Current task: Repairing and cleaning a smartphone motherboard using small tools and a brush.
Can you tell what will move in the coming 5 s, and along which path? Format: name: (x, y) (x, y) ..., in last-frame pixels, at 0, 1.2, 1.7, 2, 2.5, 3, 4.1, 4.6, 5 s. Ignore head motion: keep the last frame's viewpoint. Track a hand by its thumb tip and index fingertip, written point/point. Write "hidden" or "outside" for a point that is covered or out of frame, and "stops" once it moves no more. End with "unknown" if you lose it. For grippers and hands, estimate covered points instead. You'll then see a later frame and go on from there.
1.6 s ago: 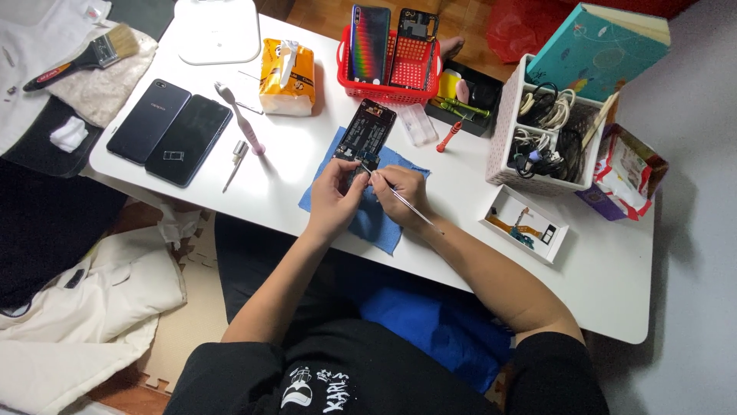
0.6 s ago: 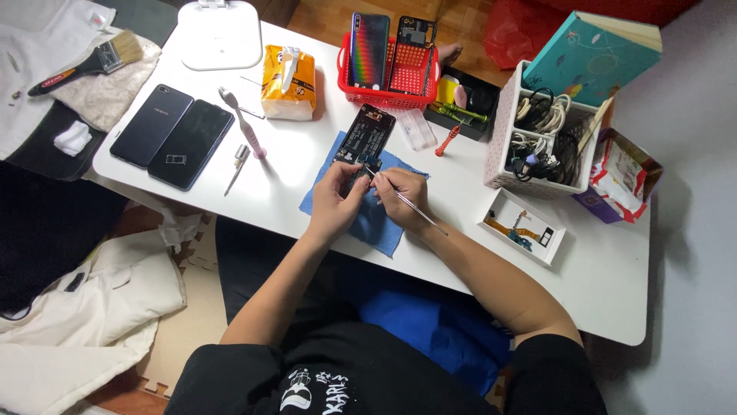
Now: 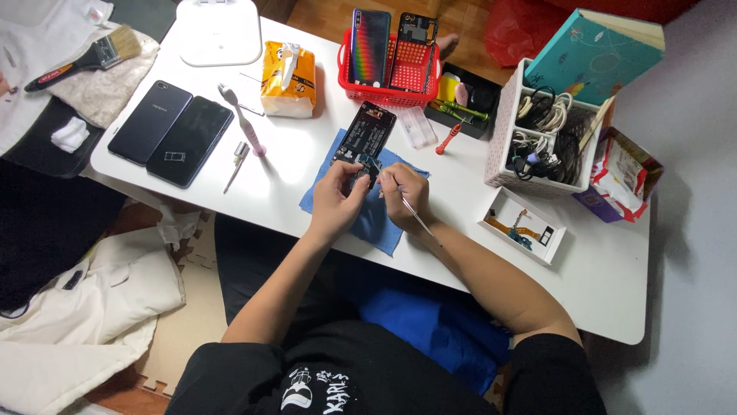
metal pry tool: (411, 210) (379, 200) (377, 210) (378, 208) (384, 209) (475, 234) (434, 238) (436, 212) (421, 210)
phone motherboard: (367, 167) (363, 180) (363, 181) (364, 179) (360, 172) (349, 182) (363, 186) (365, 195) (369, 197)
left hand: (366, 177)/(362, 169) (374, 182)/(370, 170) (374, 182)/(371, 171) (371, 181)/(369, 171) (366, 175)/(362, 164) (362, 180)/(357, 168) (365, 189)/(365, 182) (355, 190)/(362, 178) (357, 194)/(366, 180)
right hand: (385, 170)/(378, 185) (374, 167)/(383, 161) (377, 166)/(382, 168) (378, 165)/(384, 168) (381, 166)/(385, 169) (491, 191)/(493, 194) (434, 221)/(452, 203) (440, 222)/(449, 210) (428, 222)/(428, 212)

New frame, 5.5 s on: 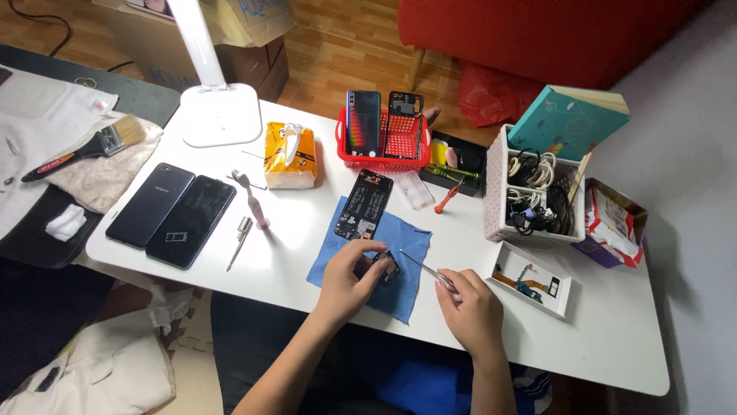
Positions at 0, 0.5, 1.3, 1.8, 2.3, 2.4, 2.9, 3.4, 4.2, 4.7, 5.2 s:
metal pry tool: (432, 272) (431, 272) (431, 272) (432, 271) (431, 271) (431, 272) (430, 271) (458, 268) (397, 210) (377, 281) (351, 371)
phone motherboard: (383, 265) (383, 267) (382, 268) (384, 267) (383, 268) (383, 268) (384, 269) (386, 267) (362, 241) (353, 235) (468, 268)
left hand: (386, 261)/(386, 250) (379, 263)/(386, 253) (370, 269)/(385, 254) (370, 269)/(387, 255) (370, 269)/(386, 255) (372, 269)/(387, 254) (370, 272)/(387, 255) (370, 267)/(382, 253) (345, 245)/(343, 237) (332, 238)/(328, 231) (454, 252)/(464, 244)
right hand: (439, 286)/(438, 274) (439, 286)/(438, 273) (438, 287)/(438, 273) (439, 286)/(438, 275) (438, 287)/(438, 275) (438, 287)/(438, 274) (438, 286)/(437, 273) (452, 289)/(444, 281) (399, 223)/(396, 236) (378, 267)/(382, 264) (345, 361)/(350, 362)

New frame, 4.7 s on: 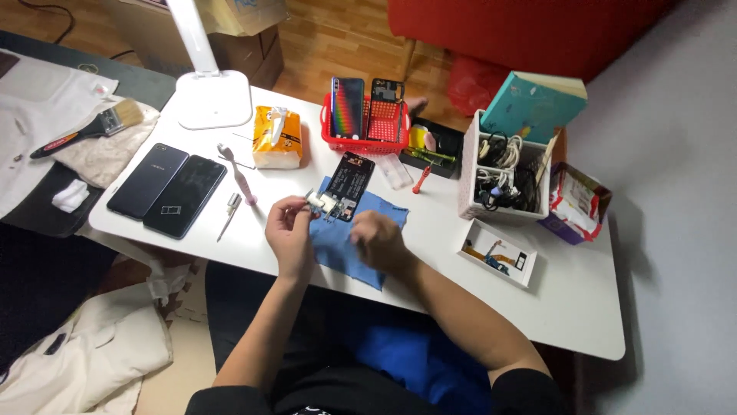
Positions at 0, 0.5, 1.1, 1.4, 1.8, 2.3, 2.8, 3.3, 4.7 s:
metal pry tool: (347, 248) (320, 324) (319, 320) (316, 319) (314, 318) (307, 311) (306, 299) (303, 294) (303, 293)
phone motherboard: (324, 204) (432, 238) (479, 244) stops
opened phone body with battery: (348, 186) (348, 186) (348, 186) (348, 186) (348, 186) (348, 186) (348, 186) (359, 176) (368, 181)
left hand: (309, 210)/(304, 203) (423, 225)/(432, 218) (458, 253)/(467, 246) (455, 263)/(467, 259) (449, 266)/(467, 260) (444, 239)/(449, 236) (419, 191)/(419, 189) (365, 175)/(349, 166) (376, 153)/(364, 161)
right hand: (351, 237)/(355, 235) (315, 314)/(320, 317) (314, 307)/(317, 313) (311, 312)/(313, 313) (309, 315)/(312, 314) (302, 304)/(302, 307) (300, 293)/(293, 291) (299, 288)/(291, 287) (309, 287)/(296, 288)

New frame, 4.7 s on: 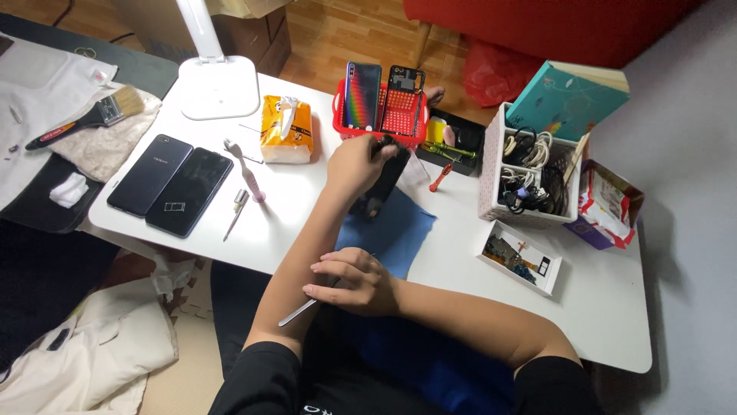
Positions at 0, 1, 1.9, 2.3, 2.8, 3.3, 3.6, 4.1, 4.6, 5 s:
opened phone body with battery: (383, 176) (380, 112) (377, 115) stops
left hand: (393, 147)/(379, 155) (366, 119)/(350, 100) (350, 122)/(339, 103) (347, 121)/(335, 108) (367, 126)/(356, 127) (367, 125)/(356, 132) stops

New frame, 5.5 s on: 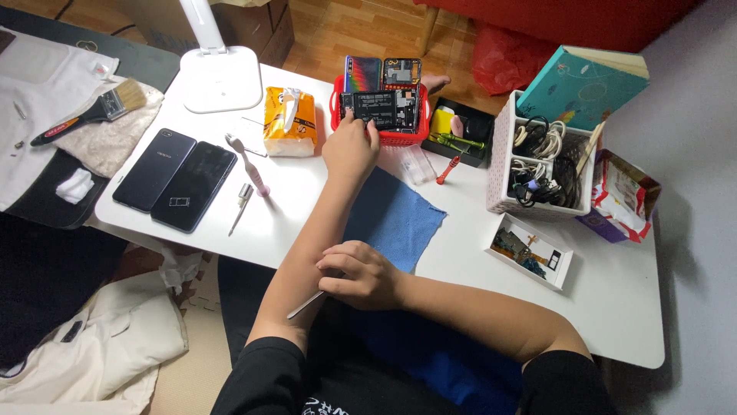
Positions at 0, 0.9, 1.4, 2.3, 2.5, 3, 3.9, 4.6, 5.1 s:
metal pry tool: (322, 293) (465, 189) (600, 75) (582, 103) (583, 104) (564, 108) (555, 111) (533, 124) (523, 133)
right hand: (320, 288)/(322, 285) (447, 163)/(433, 145) (586, 77)/(580, 81) (594, 76)/(591, 78) (596, 77)/(600, 74) (578, 82)/(596, 59) (568, 80)/(585, 59) (554, 86)/(556, 88) (556, 86)/(557, 88)

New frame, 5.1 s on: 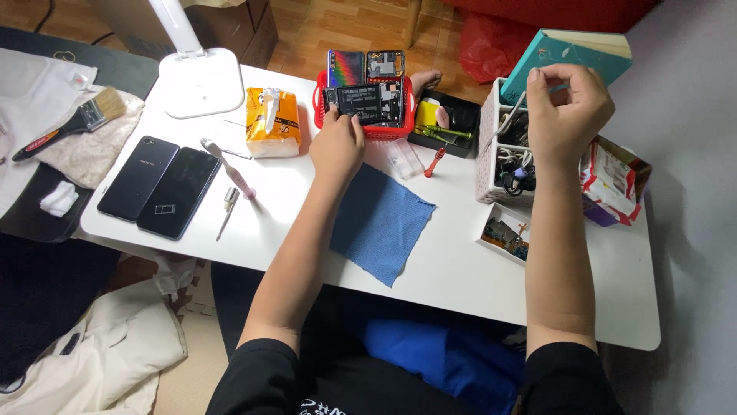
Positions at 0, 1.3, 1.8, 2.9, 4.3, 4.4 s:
pink toothbrush: (228, 167) (228, 167) (228, 167) (240, 186) (252, 205) (252, 205)
left hand: (356, 117)/(352, 127) (358, 119)/(354, 128) (358, 118)/(352, 129) (214, 139)/(225, 141) (239, 235)/(213, 208) (241, 227)/(225, 209)
right hand: (538, 70)/(538, 72) (629, 291)/(571, 201) (712, 340)/(672, 292) outside/(519, 408) (361, 293)/(341, 271) (346, 301)/(328, 284)

